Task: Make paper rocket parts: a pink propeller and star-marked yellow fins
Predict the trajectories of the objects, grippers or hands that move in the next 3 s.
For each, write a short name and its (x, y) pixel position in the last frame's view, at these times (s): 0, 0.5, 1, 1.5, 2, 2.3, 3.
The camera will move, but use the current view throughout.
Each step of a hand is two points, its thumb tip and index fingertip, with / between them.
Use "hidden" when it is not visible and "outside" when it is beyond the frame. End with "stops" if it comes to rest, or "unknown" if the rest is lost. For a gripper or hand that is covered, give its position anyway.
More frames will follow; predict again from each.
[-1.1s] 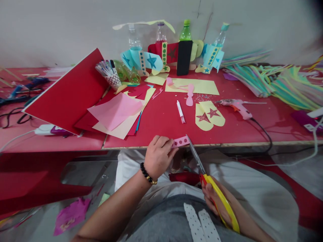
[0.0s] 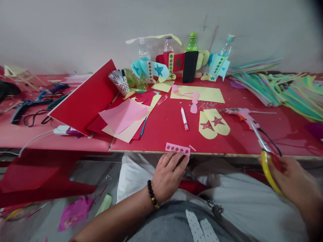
red and yellow handled scissors: hidden (260, 149) (251, 142) (246, 132) (255, 132) stops
pink dotted paper strip: (178, 149) (175, 140) (170, 124) (170, 120) stops
yellow paper fin with red star: (218, 122) (218, 122) (218, 122) (218, 122) (218, 122) (214, 128) (199, 143)
left hand: (183, 170)/(189, 159) (181, 160)/(184, 146) (171, 140)/(175, 130) (167, 136)/(171, 126) (164, 140)/(168, 135) (195, 151)/(201, 141) (197, 151)/(202, 149)

